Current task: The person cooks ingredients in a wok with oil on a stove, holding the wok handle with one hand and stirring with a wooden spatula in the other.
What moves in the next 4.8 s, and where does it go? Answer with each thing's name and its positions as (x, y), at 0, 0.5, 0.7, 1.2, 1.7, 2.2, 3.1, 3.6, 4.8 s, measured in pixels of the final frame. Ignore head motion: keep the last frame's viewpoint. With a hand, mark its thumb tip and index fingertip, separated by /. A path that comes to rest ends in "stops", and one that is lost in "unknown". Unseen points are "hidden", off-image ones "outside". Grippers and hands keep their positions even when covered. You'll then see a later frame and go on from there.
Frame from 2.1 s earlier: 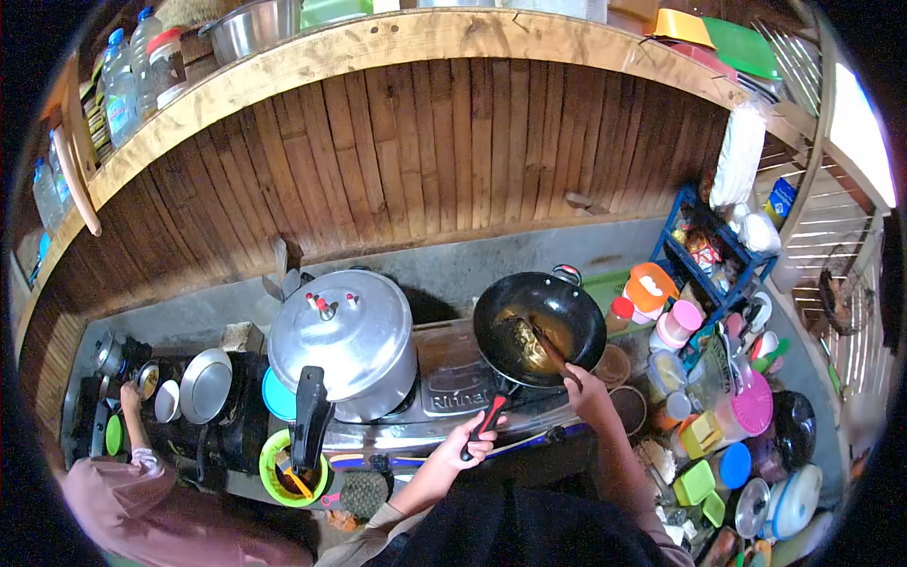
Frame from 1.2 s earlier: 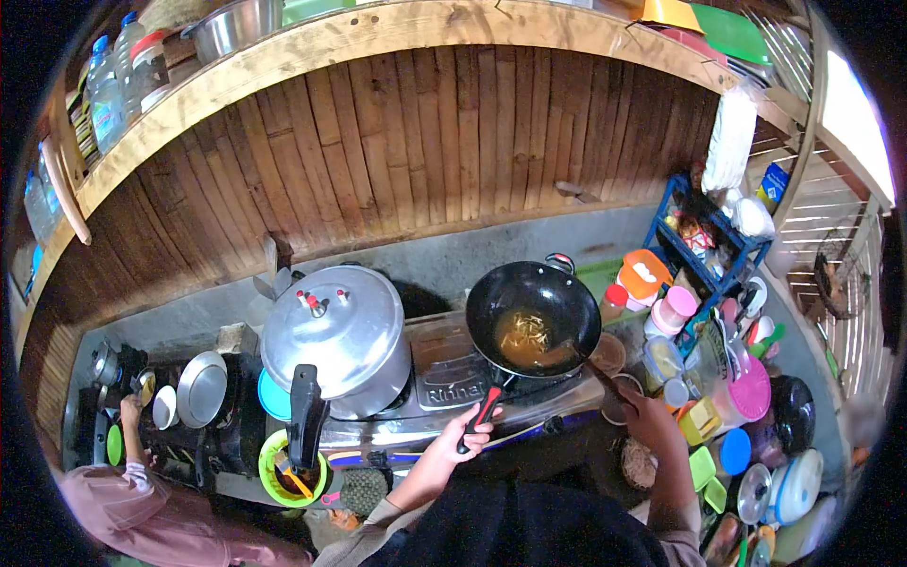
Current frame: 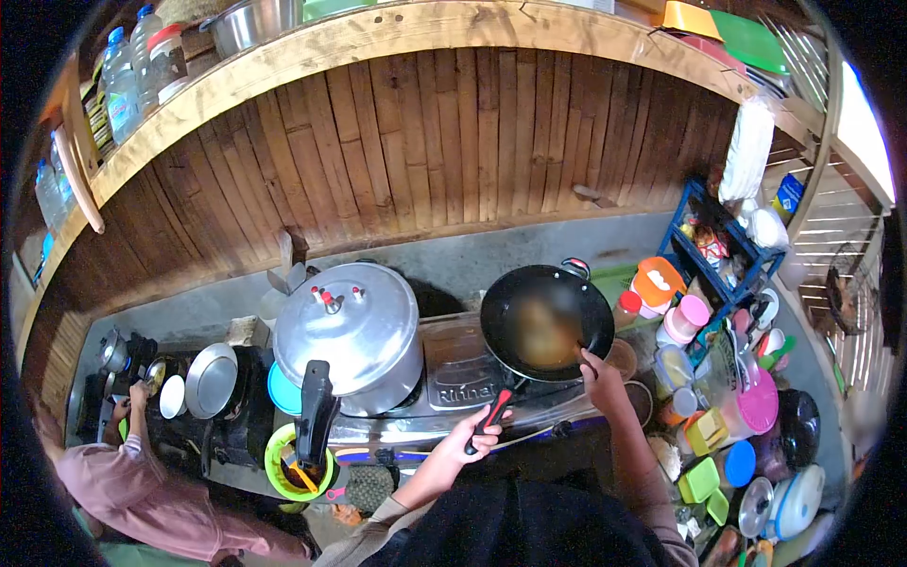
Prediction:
wooden-handled spatula: (577, 347) (592, 353) (610, 375) (620, 393) (595, 387) (569, 340) (621, 389) (614, 393) (607, 366)
right hand: (583, 364)/(583, 349) (613, 383)/(613, 368) (632, 402)/(631, 383) (651, 421)/(645, 403) (623, 415)/(619, 398) (585, 362)/(586, 346) (651, 412)/(646, 396) (649, 423)/(645, 406) (632, 391)/(629, 374)

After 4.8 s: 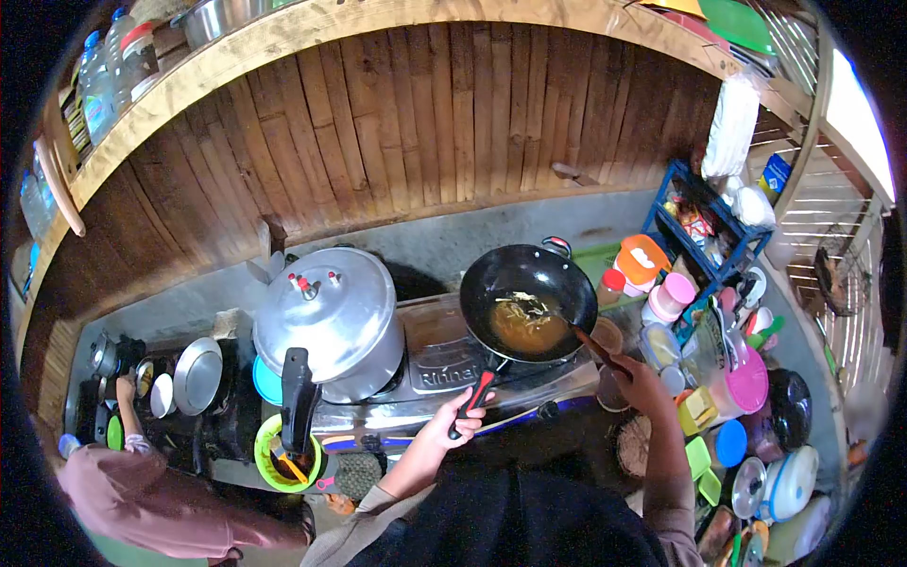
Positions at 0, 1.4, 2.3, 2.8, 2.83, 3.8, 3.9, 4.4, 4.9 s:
wooden-handled spatula: (590, 344) (549, 327) (598, 350) (599, 372) (599, 372) (549, 326) (545, 316) (575, 338) (600, 369)
right hand: (616, 370)/(613, 352) (572, 351)/(571, 337) (623, 377)/(621, 360) (636, 403)/(632, 385) (636, 403)/(632, 384) (573, 349)/(572, 332) (569, 340)/(567, 323) (602, 361)/(599, 345) (639, 395)/(636, 379)

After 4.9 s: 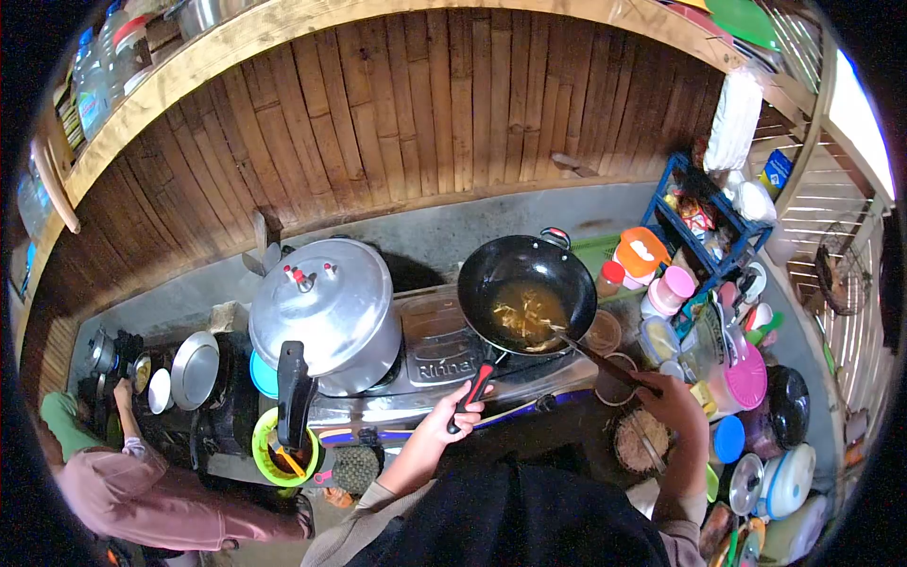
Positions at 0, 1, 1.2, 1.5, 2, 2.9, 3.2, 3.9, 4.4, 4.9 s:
wooden-handled spatula: (599, 363) (550, 329) (556, 314) (577, 324) (601, 368) (572, 362) (547, 323) (578, 351) (605, 366) (587, 365)
right hand: (639, 390)/(636, 374) (577, 353)/(574, 337) (575, 336)/(575, 320) (600, 351)/(600, 337) (630, 393)/(627, 378) (598, 388)/(596, 370) (569, 347)/(568, 331) (608, 380)/(606, 363) (645, 400)/(642, 381) (614, 393)/(611, 374)

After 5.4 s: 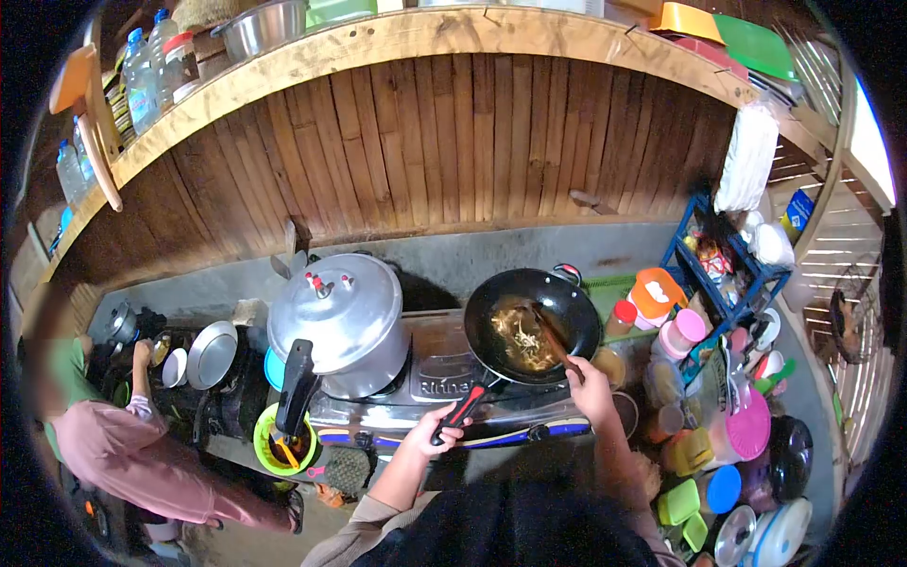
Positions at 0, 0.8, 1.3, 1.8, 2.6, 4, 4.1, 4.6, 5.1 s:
wooden-handled spatula: (554, 343) (604, 392) (596, 391) (549, 350) (590, 390) (569, 353) (579, 362) (591, 397) (578, 387)
left hand: (451, 397)/(466, 412) (433, 402)/(460, 407) (449, 393)/(478, 402) (454, 394)/(480, 401) stops
right hand: (569, 368)/(571, 352) (635, 419)/(633, 402) (627, 425)/(626, 405) (565, 375)/(566, 358) (613, 417)/(614, 401) (583, 378)/(586, 362) (594, 388)/(597, 372) (623, 431)/(622, 413) (604, 417)/(604, 399)

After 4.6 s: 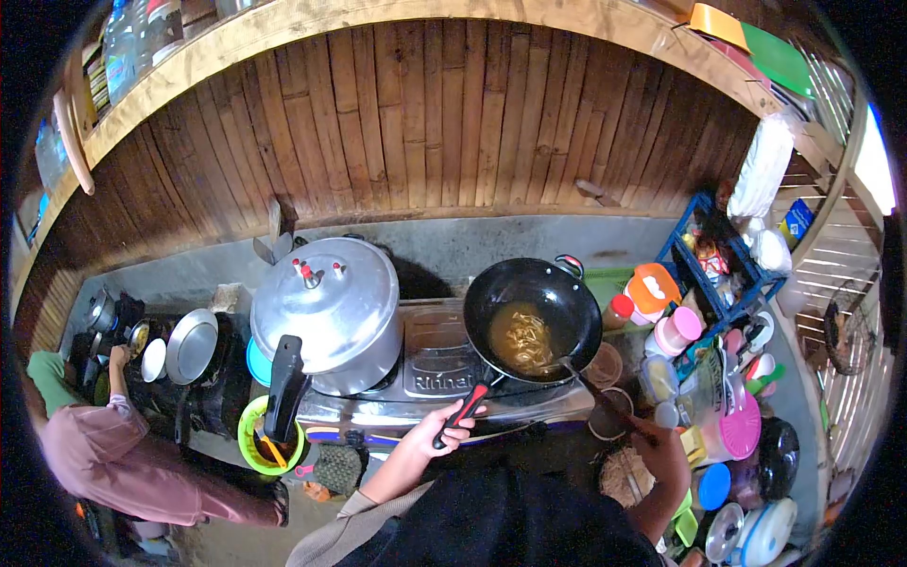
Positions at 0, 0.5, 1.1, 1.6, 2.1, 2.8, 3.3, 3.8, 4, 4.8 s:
wooden-handled spatula: (601, 400) (588, 388) (563, 341) (594, 374) (605, 404) (545, 356) (576, 352) (592, 395) (592, 399) (584, 391)
right hand: (633, 435)/(632, 417) (614, 420)/(613, 401) (575, 368)/(578, 351) (616, 405)/(619, 389) (632, 440)/(633, 420) (561, 385)/(563, 368) (591, 383)/(594, 366) (617, 423)/(616, 403) (622, 429)/(618, 411) (610, 422)/(608, 405)

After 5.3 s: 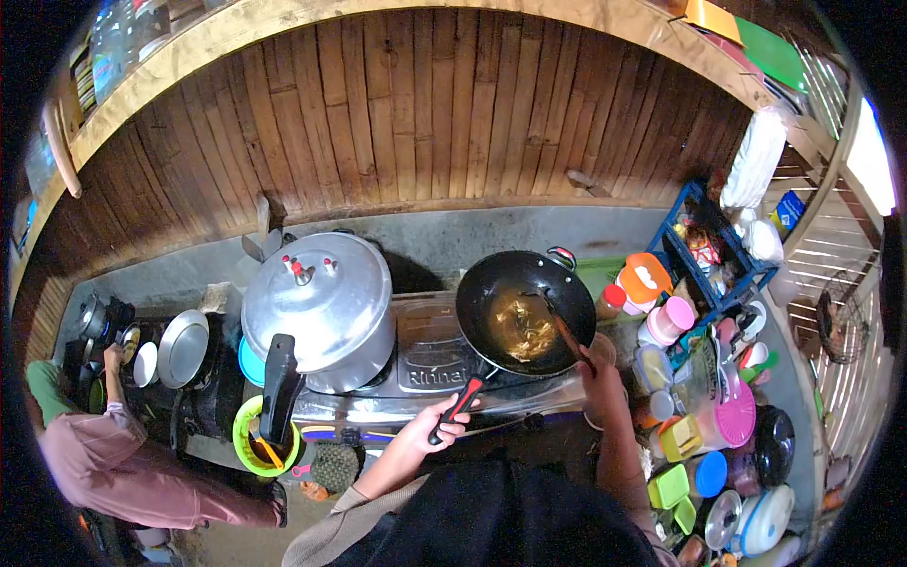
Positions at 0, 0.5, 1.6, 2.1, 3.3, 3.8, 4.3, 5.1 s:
wooden-handled spatula: (567, 336) (602, 370) (581, 378) (554, 333) (599, 390) (541, 344) (571, 339) (601, 396)
right hand: (582, 362)/(584, 347) (626, 393)/(622, 376) (605, 399)/(602, 383) (571, 360)/(569, 347) (633, 421)/(629, 404) (562, 378)/(560, 364) (587, 365)/(588, 351) (634, 432)/(632, 413)

